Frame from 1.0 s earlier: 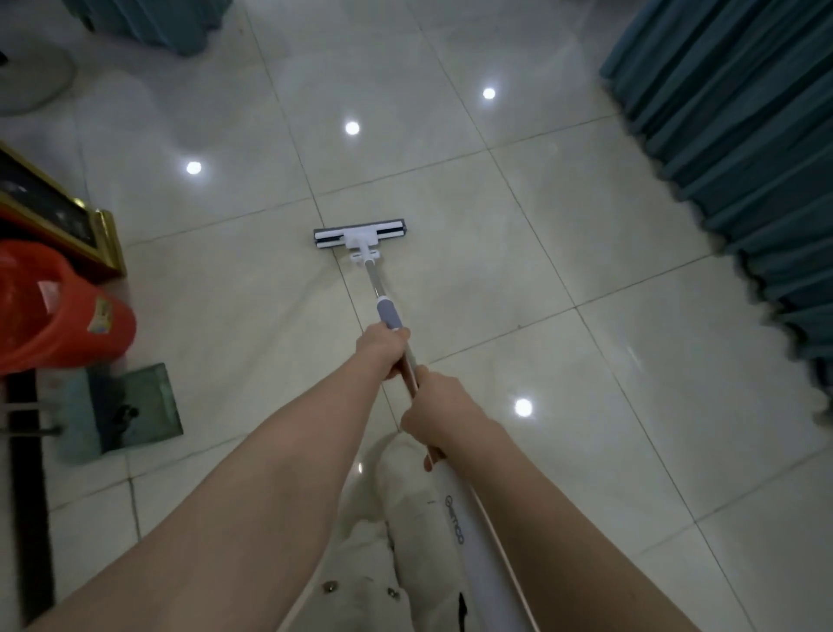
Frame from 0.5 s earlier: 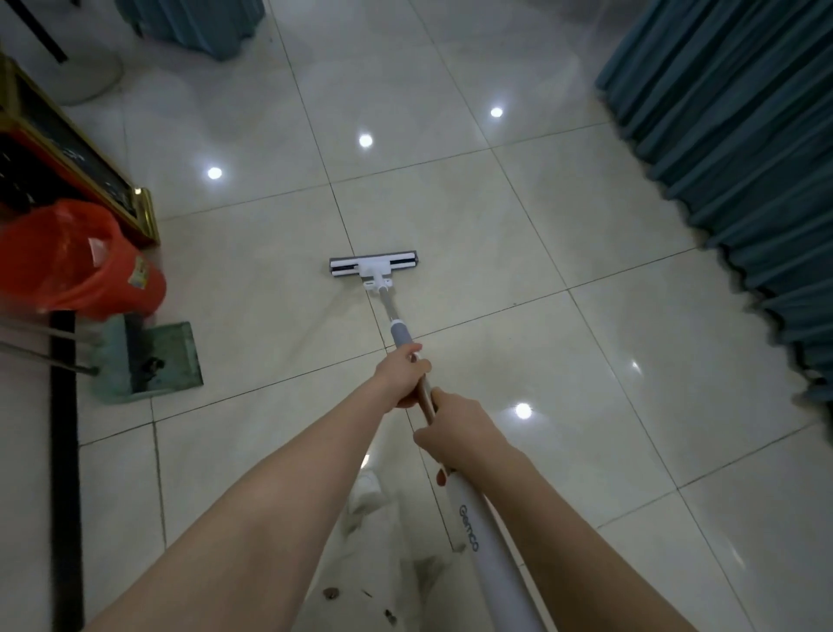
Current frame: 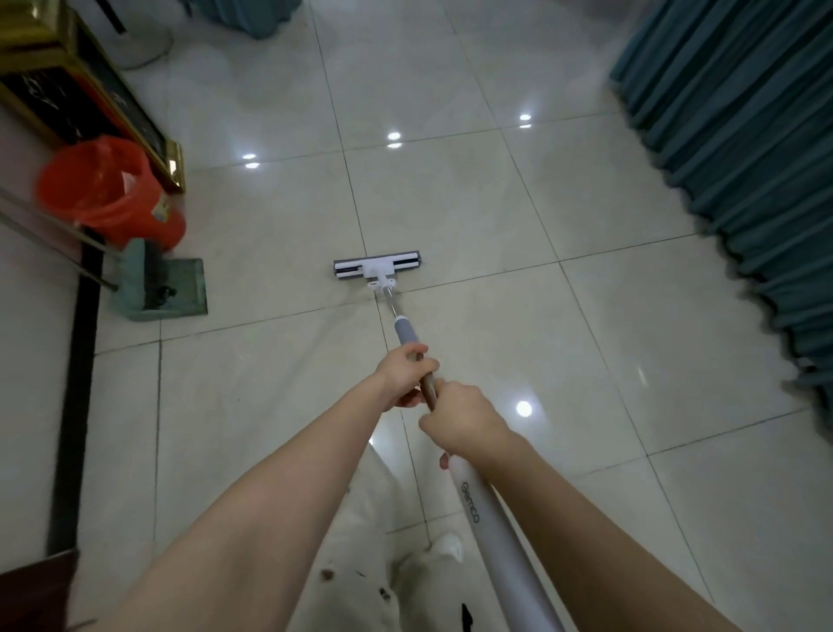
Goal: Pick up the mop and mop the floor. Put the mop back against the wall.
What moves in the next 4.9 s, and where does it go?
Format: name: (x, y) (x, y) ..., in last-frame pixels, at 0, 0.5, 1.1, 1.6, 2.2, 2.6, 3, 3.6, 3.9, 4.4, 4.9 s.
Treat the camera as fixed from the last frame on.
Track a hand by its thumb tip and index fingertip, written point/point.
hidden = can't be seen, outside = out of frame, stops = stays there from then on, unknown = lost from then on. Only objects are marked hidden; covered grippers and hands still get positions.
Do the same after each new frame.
white-handled flat mop: (413, 352) (463, 420) (540, 345) (449, 60) outside outside outside outside outside outside outside
left hand: (436, 365)/(431, 351) (491, 431)/(483, 403) (508, 272)/(527, 265) outside outside outside outside outside outside outside outside
right hand: (437, 413)/(427, 401) (500, 498)/(491, 462) outside/(719, 291) outside outside outside outside outside outside unknown

